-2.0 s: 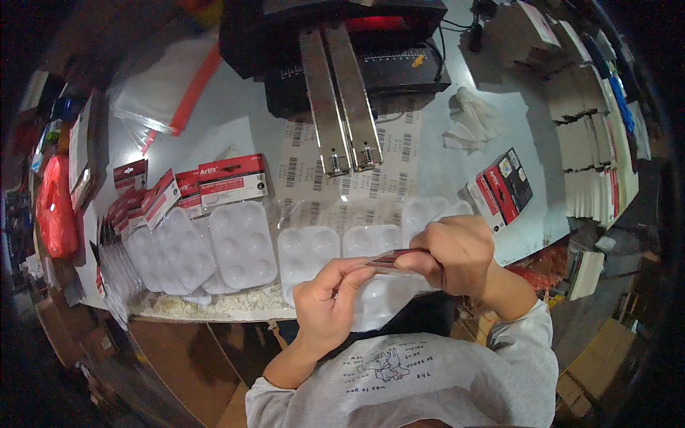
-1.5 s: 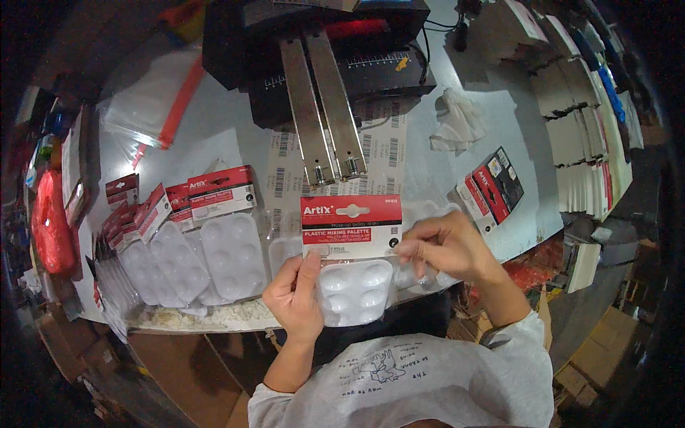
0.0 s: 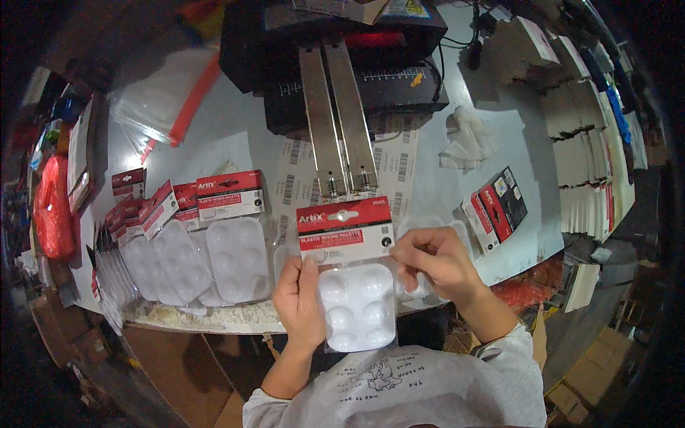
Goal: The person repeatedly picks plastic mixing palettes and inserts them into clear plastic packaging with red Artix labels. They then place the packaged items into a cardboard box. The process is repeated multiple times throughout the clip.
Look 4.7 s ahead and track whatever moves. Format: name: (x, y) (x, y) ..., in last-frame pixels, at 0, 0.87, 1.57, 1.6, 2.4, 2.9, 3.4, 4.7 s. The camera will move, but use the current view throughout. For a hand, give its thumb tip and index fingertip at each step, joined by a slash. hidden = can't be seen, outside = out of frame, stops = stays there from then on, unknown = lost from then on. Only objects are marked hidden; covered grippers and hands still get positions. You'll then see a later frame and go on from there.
bagged white mixing palette: (358, 307) (199, 254) (184, 250) stops
red Artix header card: (345, 230) (165, 205) (173, 192) stops
bagged white mixing palette: (455, 235) (455, 235) (455, 235) (455, 235) (365, 336) (368, 344) (365, 325) (244, 258)
red Artix header card: hidden hidden (480, 208) (480, 208) (390, 263) (373, 263) (351, 241) (229, 192)
red Artix header card: hidden hidden hidden hidden hidden hidden (491, 228) (483, 210)
left hand: (306, 253)/(317, 259) (185, 251)/(173, 242) (415, 237)/(394, 228) (419, 236)/(399, 228) (353, 294)/(361, 288) (333, 288)/(340, 288) (311, 271)/(328, 273) (373, 234)/(356, 223)
right hand: (396, 246)/(393, 259) (466, 133)/(461, 111) (467, 216)/(513, 185) (466, 218)/(513, 186) (384, 273)/(387, 255) (388, 268)/(392, 242) (407, 267)/(400, 272) (463, 225)/(511, 191)

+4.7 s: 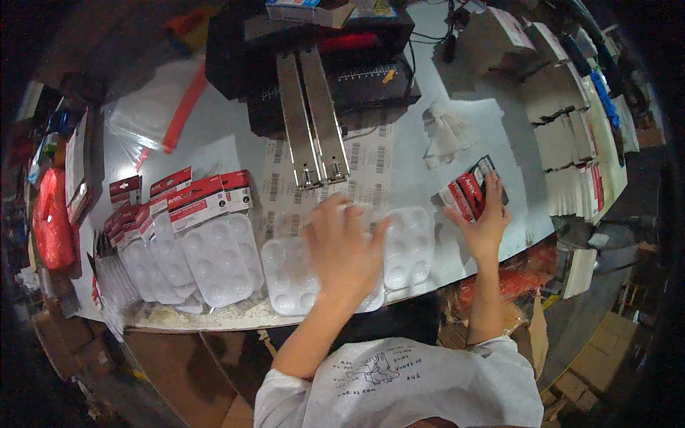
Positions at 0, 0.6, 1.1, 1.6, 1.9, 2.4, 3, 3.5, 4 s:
bagged white mixing palette: (223, 259) (223, 259) (223, 259) (223, 259) (223, 259) (239, 238) (202, 237) stops
red Artix header card: (198, 202) (198, 202) (198, 202) (198, 202) (198, 202) (227, 186) (182, 175) stops
bagged white mixing palette: (407, 248) (357, 294) (339, 286) (336, 258) (329, 237) (192, 231) (160, 227) stops
red Artix header card: (464, 197) (369, 229) (333, 220) (310, 186) (306, 166) (174, 188) (141, 185) stops
bagged white mixing palette: (290, 275) (290, 275) (290, 275) (290, 275) (290, 275) (290, 275) (296, 278) (326, 297) (336, 288)
red Artix header card: hidden hidden hidden hidden (461, 199) (463, 199) (464, 201) (336, 231) (354, 230)
left hand: (355, 225)/(339, 215) (339, 258)/(341, 256) (307, 251)/(312, 253) (288, 214)/(296, 223) (285, 201)/(292, 215) (236, 244)/(226, 214) (267, 247)/(257, 242) (301, 264)/(297, 260) (320, 255)/(319, 259)
right hand: (448, 213)/(492, 177) (372, 239)/(378, 218) (385, 232)/(387, 224) (368, 200)/(365, 211) (366, 184)/(360, 193) (450, 211)/(495, 171) (453, 211)/(480, 179) (345, 252)/(353, 212) (348, 245)/(360, 223)

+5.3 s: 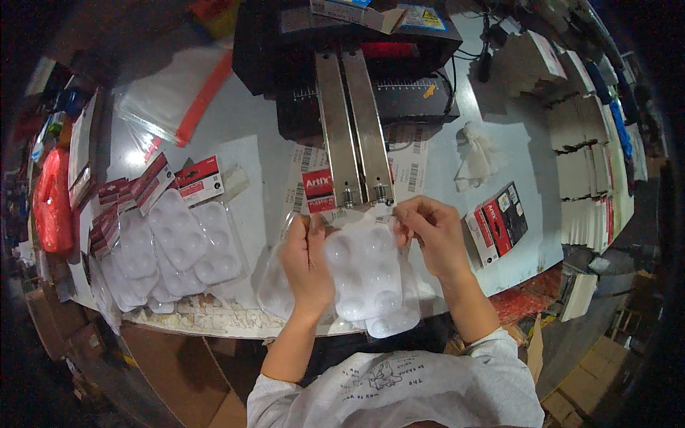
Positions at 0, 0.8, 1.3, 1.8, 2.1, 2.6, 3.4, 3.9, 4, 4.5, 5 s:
bagged white mixing palette: (364, 270) (209, 269) stops
red Artix header card: (345, 193) (214, 201) stops
bagged white mixing palette: (280, 284) (306, 286) (372, 316) (377, 326) (371, 321) (363, 312) (363, 260) (235, 274) stops
red Artix header card: (487, 232) (484, 223) (430, 254) (392, 268) (377, 255) (357, 242) (344, 187) (224, 206) stops
bagged white mixing palette: (394, 305) (394, 305) (394, 305) (394, 305) (394, 305) (394, 305) (394, 305) (394, 305) (394, 305) (382, 324) (381, 322)
red Artix header card: hidden hidden hidden hidden hidden hidden (486, 231) (485, 223) (484, 222) (400, 262) (397, 263)
left hand: (314, 215)/(321, 230) (285, 246)/(263, 236) (337, 289)/(344, 287) (355, 284)/(355, 284) (333, 275)/(337, 276) (316, 268)/(325, 269) (308, 211)/(317, 221) (311, 267)/(285, 254) (352, 273)/(332, 265) (364, 287)/(362, 289) (359, 283)/(353, 285)
right hand: (401, 208)/(395, 213) (470, 229)/(515, 200) (413, 277)/(432, 234) (378, 288)/(393, 261) (402, 257)/(412, 242) (405, 268)/(401, 272) (398, 203)/(388, 212) (471, 232)/(518, 198) (467, 234)/(511, 201) (398, 269)/(410, 242) (393, 263)/(403, 245)

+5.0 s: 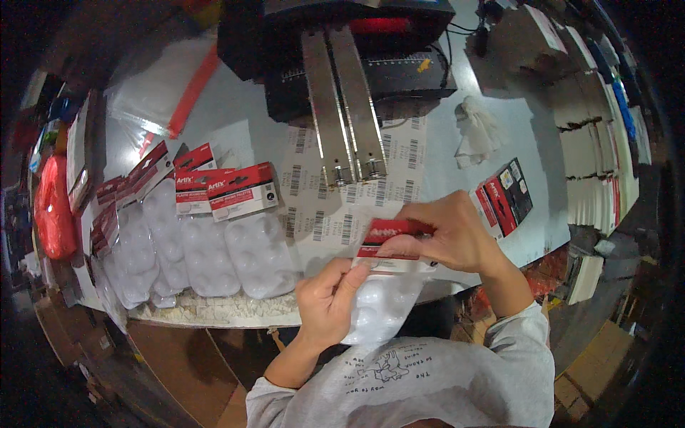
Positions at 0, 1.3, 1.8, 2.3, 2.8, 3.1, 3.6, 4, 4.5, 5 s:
bagged white mixing palette: (380, 308) (256, 255) (264, 255) (264, 255) (264, 255) (264, 255) (264, 255) (264, 255) hidden hidden
red Artix header card: (396, 244) (247, 189) (259, 188) (259, 188) (259, 188) (259, 188) (259, 188) (259, 188) hidden hidden
bagged white mixing palette: hidden (380, 274) (377, 287) (380, 306) (360, 291) (364, 292) (360, 262) (359, 244) (231, 258) (208, 231)
red Artix header card: (493, 208) (489, 199) (487, 222) (399, 248) (361, 221) (351, 213) (343, 187) (338, 165) (208, 197) (189, 181)
left hand: (358, 266)/(353, 269) (273, 238)/(245, 221) (359, 257)/(359, 247) (365, 269)/(361, 277) (322, 249)/(330, 255) (313, 242)/(323, 248) (306, 215)/(318, 217) (307, 199)/(314, 205) (258, 225)/(217, 198) (245, 213)/(211, 183)
right hand: (392, 245)/(403, 226) (478, 211)/(523, 174) (458, 236)/(473, 198) (388, 262)/(398, 238) (410, 246)/(409, 247) (401, 233)/(400, 241) (395, 202)/(395, 211) (394, 182)/(390, 189) (420, 210)/(418, 221) (505, 293)/(506, 292)

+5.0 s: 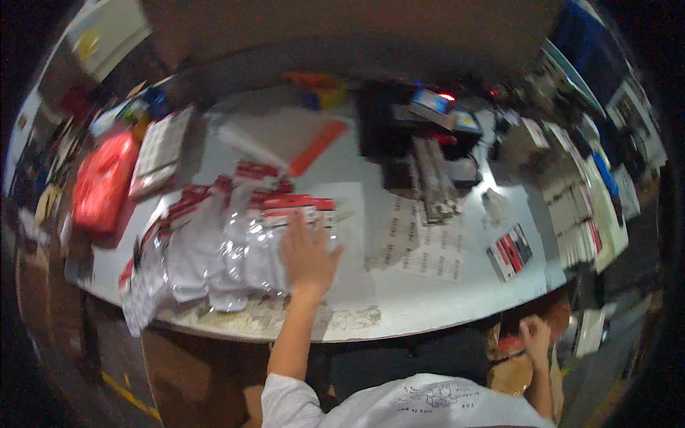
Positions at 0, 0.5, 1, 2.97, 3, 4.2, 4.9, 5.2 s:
bagged white mixing palette: (300, 257) (319, 257) (305, 256) hidden hidden hidden hidden hidden
stack of bagged white palettes: hidden hidden hidden (457, 400) (457, 400) (457, 401) (463, 407) (503, 427)
left hand: (340, 248)/(321, 217) (131, 311)/(128, 329) (144, 280)/(135, 285) (527, 362)/(532, 350) (527, 362)/(531, 351) (528, 362)/(531, 351) (518, 328)/(521, 312) (506, 302)/(511, 275)
right hand: (522, 321)/(523, 322) (375, 310)/(374, 263) (315, 293)/(308, 251) (451, 388)/(468, 391) (451, 387)/(469, 389) (452, 401)/(463, 398) (449, 409)/(463, 409) outside

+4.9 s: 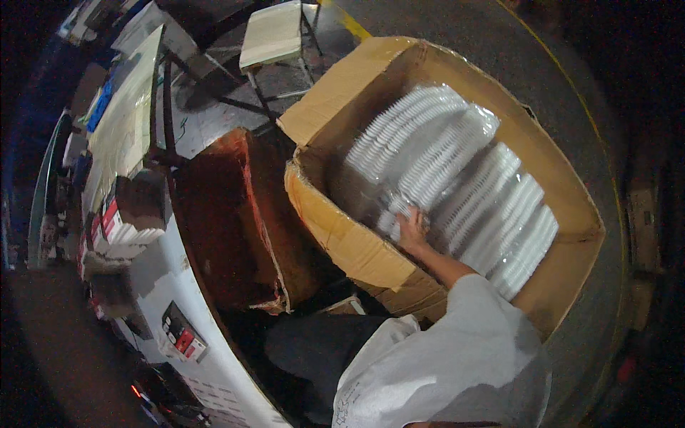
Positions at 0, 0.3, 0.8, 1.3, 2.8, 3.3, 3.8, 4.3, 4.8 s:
stack of bagged white palettes: (397, 219) (409, 211) outside outside outside outside (251, 427) stops
stack of bagged white palettes: hidden hidden (296, 422) (268, 419) (216, 416) (214, 405) (233, 403) stops
left hand: (233, 365)/(219, 352) outside (282, 421)/(267, 394) (302, 412)/(297, 390) outside outside/(268, 422) (267, 419)/(269, 417) outside outside
right hand: (402, 236)/(400, 213) (420, 236)/(427, 175) (320, 407)/(274, 399) (255, 423)/(247, 421) (244, 401)/(208, 400) (229, 400)/(216, 379) (243, 391)/(223, 374) (171, 328)/(167, 338) (177, 333)/(147, 323)

